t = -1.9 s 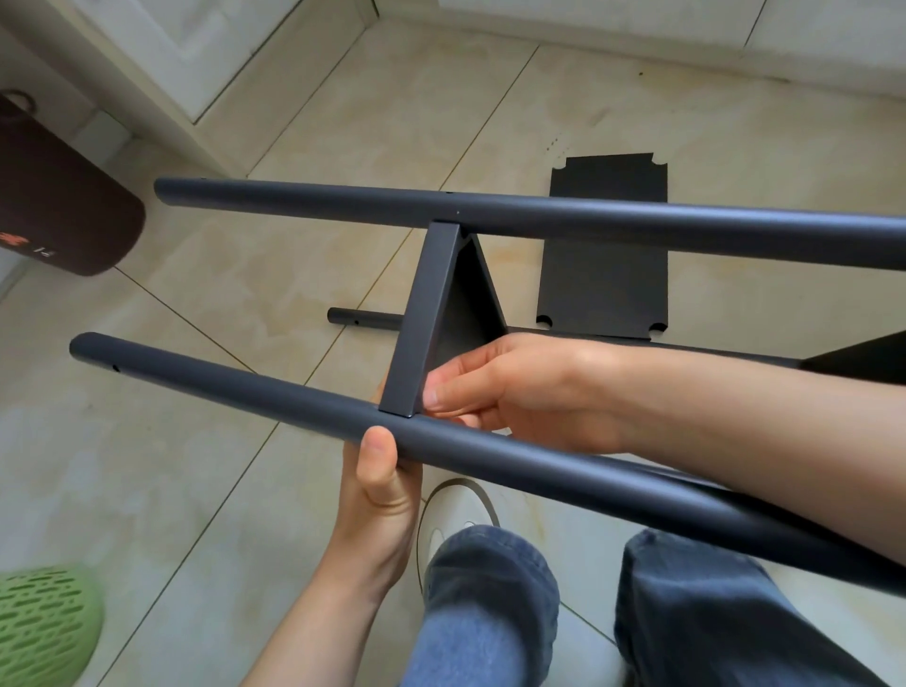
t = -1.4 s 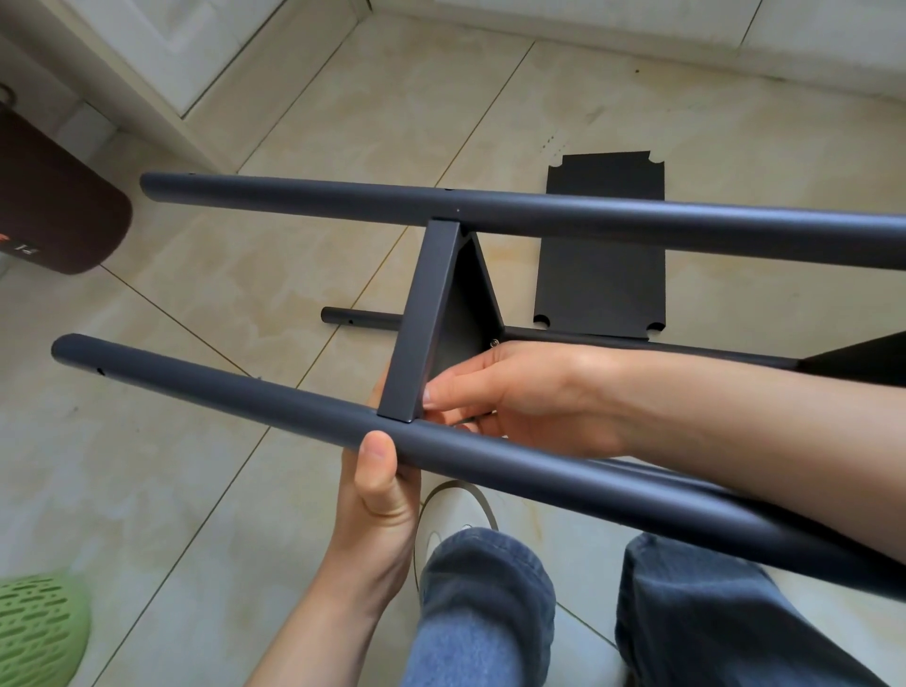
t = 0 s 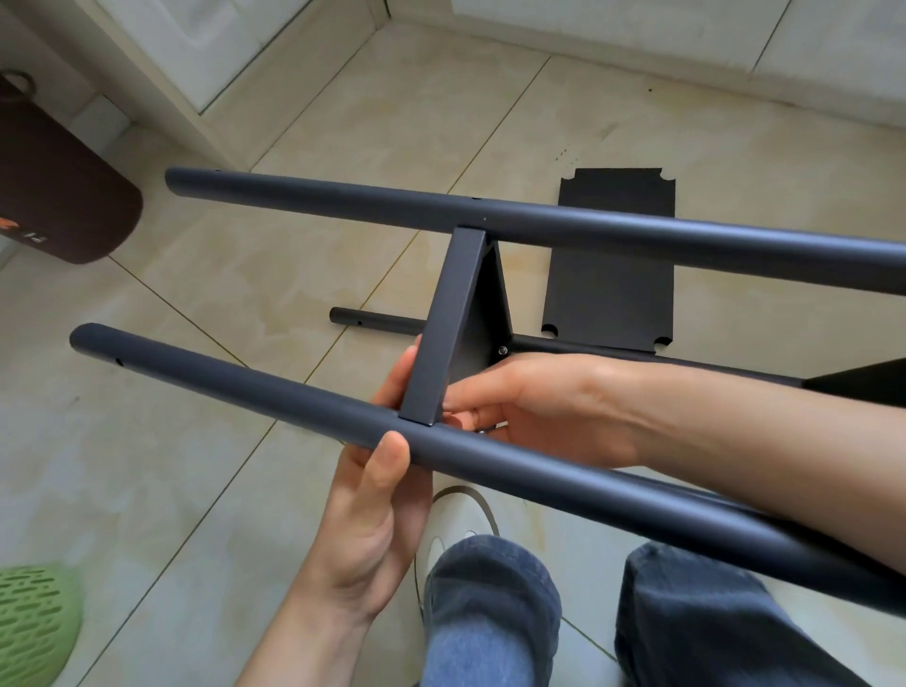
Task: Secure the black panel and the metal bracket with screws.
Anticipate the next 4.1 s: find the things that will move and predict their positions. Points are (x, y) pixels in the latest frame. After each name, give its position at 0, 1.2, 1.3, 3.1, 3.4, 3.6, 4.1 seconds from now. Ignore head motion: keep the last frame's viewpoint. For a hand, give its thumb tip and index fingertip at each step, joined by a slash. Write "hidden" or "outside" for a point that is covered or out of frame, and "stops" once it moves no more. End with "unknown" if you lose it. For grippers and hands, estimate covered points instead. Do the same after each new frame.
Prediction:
right hand: (425, 404)/(415, 416) (425, 403)/(428, 419) (418, 402)/(423, 422) (431, 406)/(453, 421) (426, 395)/(448, 416) unknown

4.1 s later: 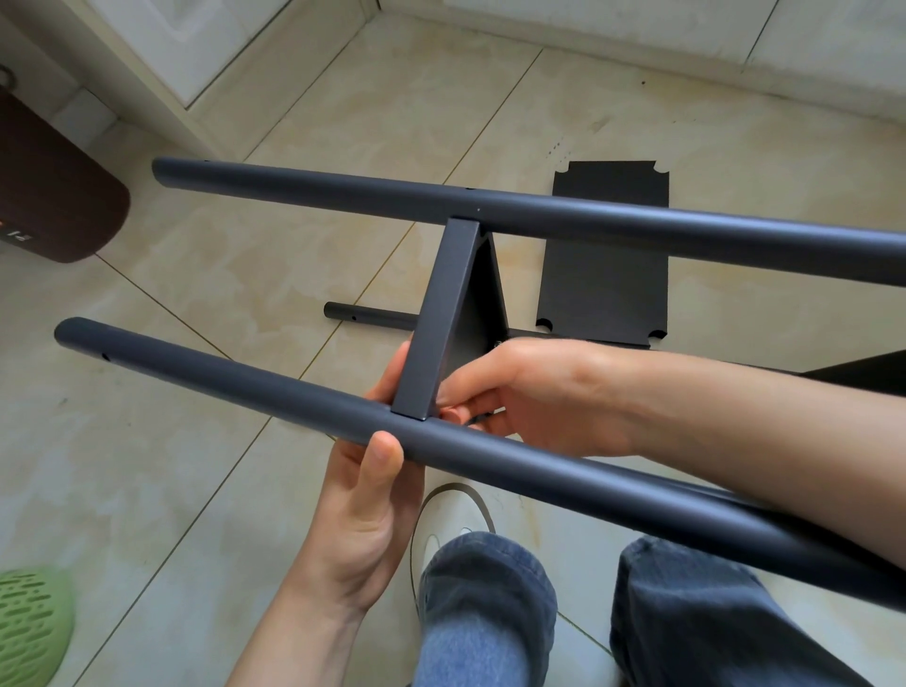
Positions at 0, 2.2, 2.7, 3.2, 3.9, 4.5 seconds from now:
black metal shelf rack: (467, 317) (467, 317) (468, 316) (472, 325) (464, 354) (484, 328)
small silver wrench: (487, 415) (488, 415) (486, 413) (513, 407) hidden hidden
left hand: (406, 422)/(428, 368) (403, 431)/(435, 363) (413, 419)/(424, 345) (404, 412)/(424, 362) (404, 421)/(413, 392) (438, 390)/(436, 355)
right hand: (422, 400)/(449, 417) (422, 408)/(429, 419) (424, 400)/(427, 420) (441, 393)/(432, 409) (531, 188)/(518, 181) (573, 186)/(562, 180)

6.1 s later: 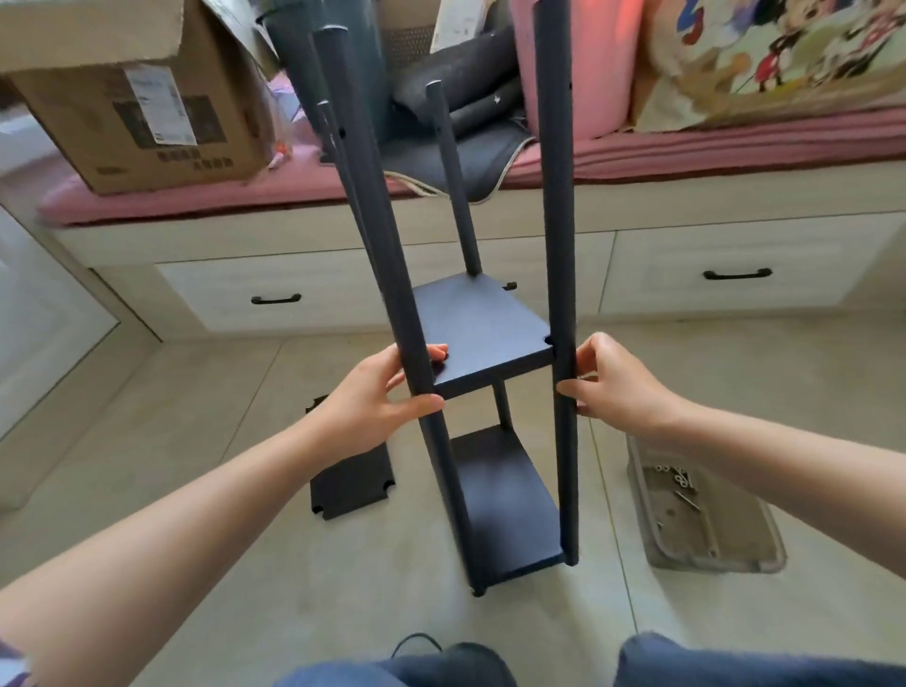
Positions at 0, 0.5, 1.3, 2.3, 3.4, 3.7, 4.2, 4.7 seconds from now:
black metal shelf rack: (474, 329) (475, 351) (465, 392) (462, 390) (466, 390) (464, 388) (470, 383) (478, 364)
left hand: (436, 403)/(444, 357) (418, 434)/(419, 368) (389, 445)/(382, 399) (474, 464)/(506, 395) (555, 517)/(512, 413) (541, 506)/(494, 429) (543, 482)/(495, 417) (547, 461)/(503, 403)
right hand: (562, 381)/(574, 370) (549, 441)/(565, 420) (545, 481)/(551, 480) (541, 423)/(530, 388) (530, 423)/(513, 373) (531, 422)/(515, 370) (537, 412)/(524, 368) (643, 434)/(632, 420)

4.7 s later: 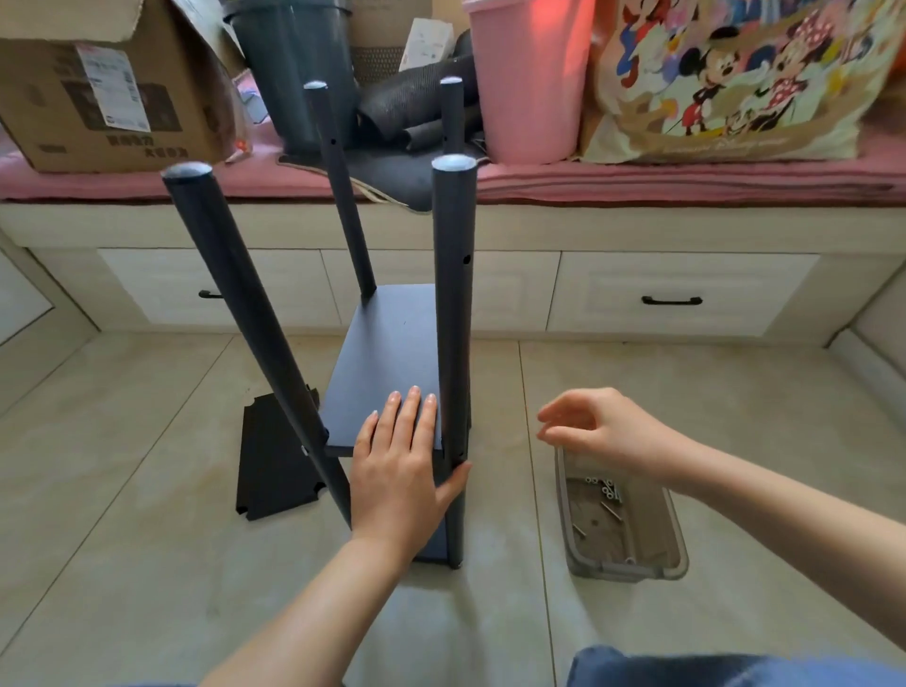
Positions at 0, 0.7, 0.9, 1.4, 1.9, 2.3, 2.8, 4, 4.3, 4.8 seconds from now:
translucent gray plastic box: (619, 510) (609, 501) (593, 503) (538, 525) stops
long silver screw: (612, 511) (612, 511) (612, 511) hidden hidden hidden (507, 475) (480, 467) (475, 467) (466, 461)
left hand: (458, 460)/(418, 401) (458, 452)/(423, 412) (458, 452)/(424, 413) (460, 454)/(425, 417) (462, 453)/(427, 410) (460, 456)/(426, 417) (464, 466)/(430, 411) (428, 455)/(435, 410) stops
right hand: (543, 435)/(536, 422) (557, 490)/(558, 521) (531, 503)/(538, 524) (493, 520)/(495, 545) (530, 531)/(518, 520) (517, 535)/(520, 532) (511, 491)/(521, 486) (492, 484)/(511, 481) (484, 482)/(503, 480) (470, 466)/(482, 469)

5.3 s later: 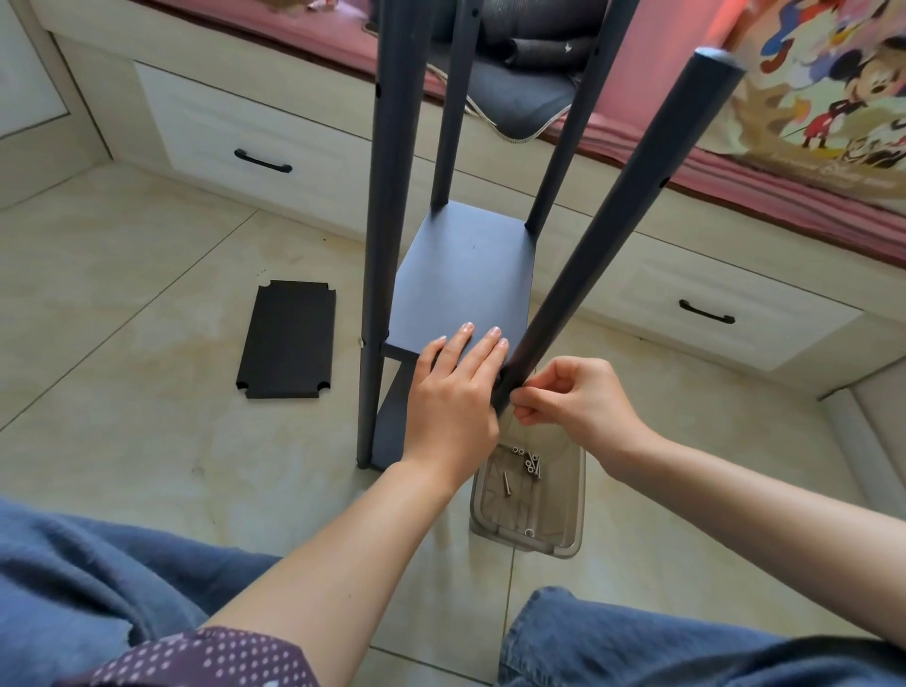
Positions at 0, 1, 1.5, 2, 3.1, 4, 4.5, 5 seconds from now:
left hand: (474, 401)/(493, 345) (478, 360)/(469, 376) (492, 367)/(492, 366) (497, 372)/(501, 376) (498, 368)/(502, 382) (496, 367)/(503, 376) (495, 367)/(505, 377) (496, 366)/(502, 369)

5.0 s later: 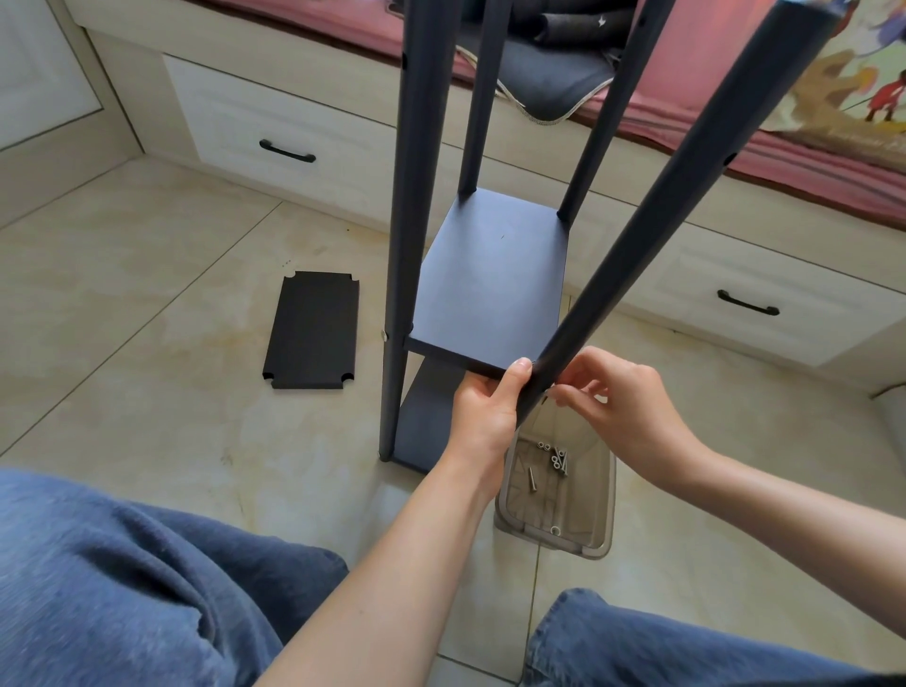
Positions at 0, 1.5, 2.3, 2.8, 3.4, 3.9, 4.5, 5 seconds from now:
black metal shelf rack: (490, 279) (494, 273) (490, 272) (494, 275) (512, 280) stops
translucent gray plastic box: (555, 476) (555, 476) (555, 476) (555, 476) (555, 476) (555, 476) (560, 483) (573, 481)
left hand: (526, 359)/(532, 362) (547, 382)/(528, 318) (545, 385)/(522, 316) (542, 378)/(509, 327) (538, 370)/(507, 330) (535, 370)/(516, 321) (537, 371)/(515, 321) (546, 372)/(511, 332)
right hand: (548, 391)/(557, 387) (565, 352)/(552, 339) (529, 330)/(520, 349) (570, 450)/(567, 457) (549, 457)/(546, 453) (547, 457)/(543, 445) (546, 464)/(542, 457) (549, 452)/(550, 456)

